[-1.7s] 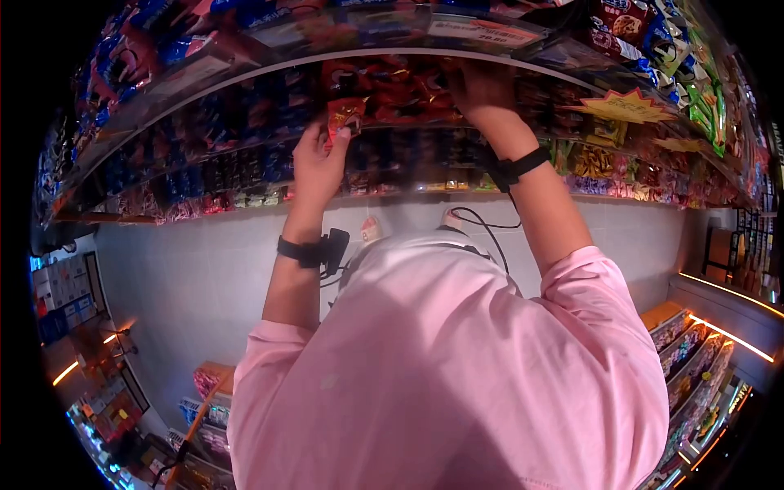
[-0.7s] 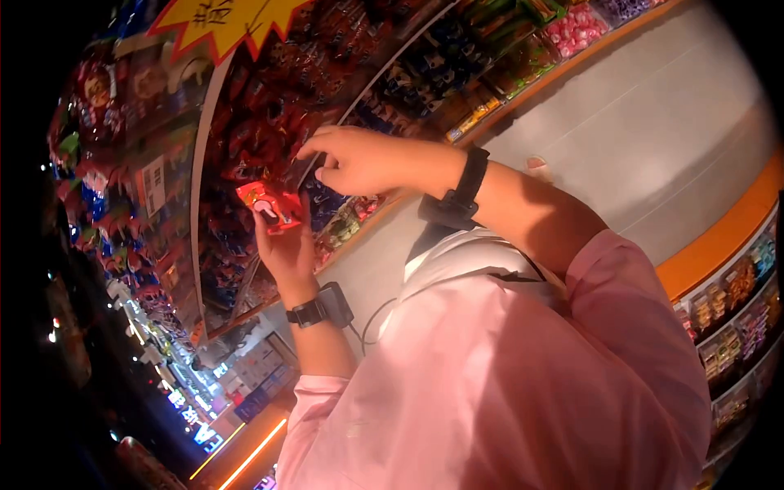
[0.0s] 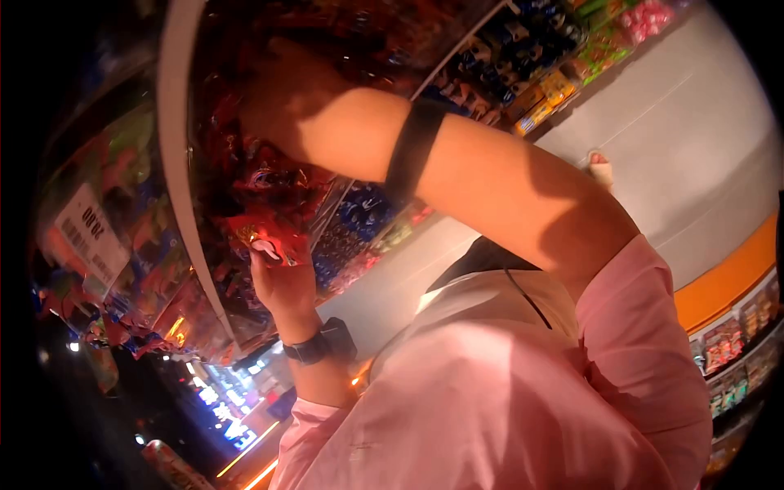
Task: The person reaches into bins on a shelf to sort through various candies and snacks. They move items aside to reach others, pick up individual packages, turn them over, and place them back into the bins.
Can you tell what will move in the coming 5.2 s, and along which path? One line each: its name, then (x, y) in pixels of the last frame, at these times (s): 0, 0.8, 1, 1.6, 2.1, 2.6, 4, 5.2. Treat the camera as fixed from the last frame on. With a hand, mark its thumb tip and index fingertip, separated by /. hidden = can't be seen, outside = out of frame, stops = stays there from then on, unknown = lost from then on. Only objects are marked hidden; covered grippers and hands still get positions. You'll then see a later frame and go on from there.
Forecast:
bunch of red cookie packets: (268, 239) (273, 261) (275, 260) (299, 233) (279, 241) (287, 256) (325, 243) (322, 260)
left hand: (248, 260)/(255, 218) (257, 284)/(257, 242) (256, 280)/(258, 240) (274, 249)/(280, 215) (265, 252)/(261, 217) (272, 266)/(280, 231) (313, 267)/(334, 224) (309, 282)/(315, 234)
right hand: (277, 120)/(270, 118) (205, 106)/(204, 85) (208, 114)/(199, 88) (253, 196)/(264, 171) (297, 202)/(291, 171) (261, 270)/(267, 230) (285, 200)/(298, 175) (259, 128)/(236, 125)

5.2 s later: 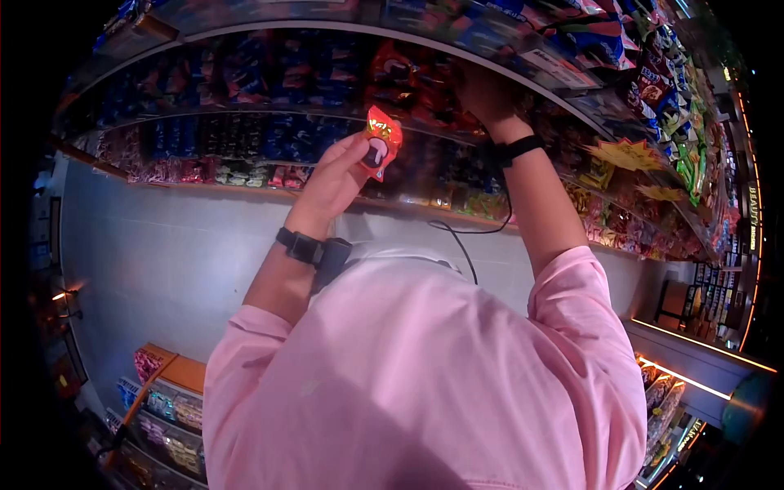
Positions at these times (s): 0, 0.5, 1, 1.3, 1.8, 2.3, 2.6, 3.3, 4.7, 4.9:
bunch of red cookie packets: (381, 141) (376, 127) (352, 139) (336, 151) (329, 143) (334, 137) (334, 133) (392, 118) (382, 128) (399, 129)
left hand: (363, 139)/(383, 124) (356, 128)/(376, 114) (340, 146)/(354, 130) (322, 158)/(338, 142) (313, 150)/(330, 134) (318, 143)/(334, 130) (319, 138)/(335, 125) (371, 114)/(390, 102) (366, 126)/(388, 113) (384, 129)/(397, 118)
right hand: (450, 68)/(449, 49) (391, 73)/(391, 44) (368, 118)/(359, 111) (403, 60)/(399, 46) (411, 34)/(408, 21) (411, 30)/(406, 15) (402, 30)/(405, 18) (413, 104)/(407, 87) (401, 122)/(413, 94) (409, 135)/(413, 111)

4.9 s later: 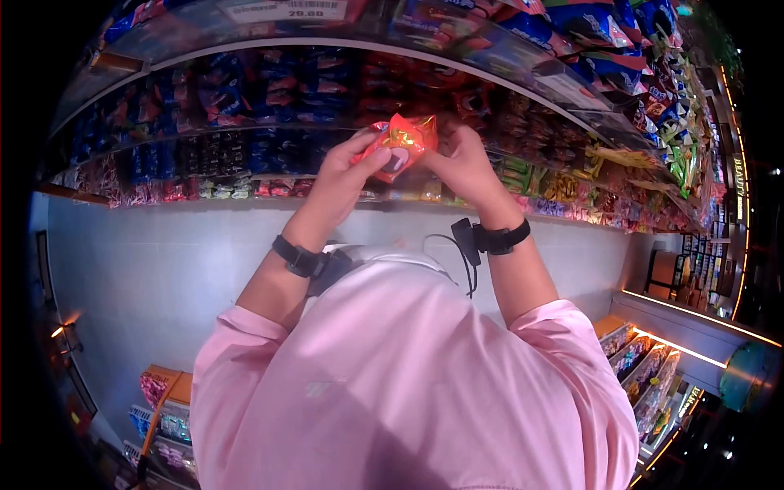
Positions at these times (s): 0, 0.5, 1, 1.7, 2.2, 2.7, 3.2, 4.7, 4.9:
bunch of red cookie packets: (399, 147) (356, 147) (337, 153) (345, 156) (359, 152) (412, 136) (433, 122) hidden hidden
red cookie packet: hidden hidden hidden hidden hidden hidden hidden (476, 124) (464, 151)
left hand: (385, 150)/(396, 134) (353, 154)/(359, 138) (333, 158)/(342, 140) (341, 165)/(350, 146) (352, 159)/(360, 139) (416, 141)/(406, 124) (422, 122)/(412, 103) (440, 147)/(433, 112) (458, 152)/(455, 139)
right hand: (410, 153)/(412, 125) (408, 128)/(411, 105) (386, 52)/(394, 35) (386, 59)/(382, 38) (393, 62)/(393, 36) (457, 140)/(456, 120) (442, 135)/(441, 122) (474, 125)/(483, 93) (476, 165)/(474, 138)

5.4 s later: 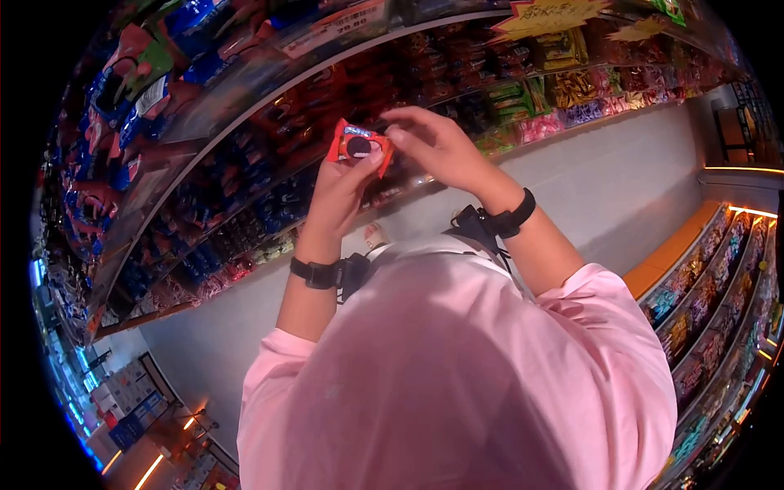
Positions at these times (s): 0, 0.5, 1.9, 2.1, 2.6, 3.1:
red cookie packet: (360, 146) (410, 141) (414, 100) (393, 76) hidden hidden
left hand: (377, 155)/(375, 137) (405, 154)/(406, 133) (348, 46)/(349, 33) (326, 47)/(329, 35) (334, 47)/(335, 25) (337, 70)/(334, 50)
right hand: (390, 146)/(387, 117) (428, 152)/(424, 133) (413, 106)/(418, 92) (398, 96)/(399, 86) (376, 65)/(365, 45) (366, 42)/(353, 24)

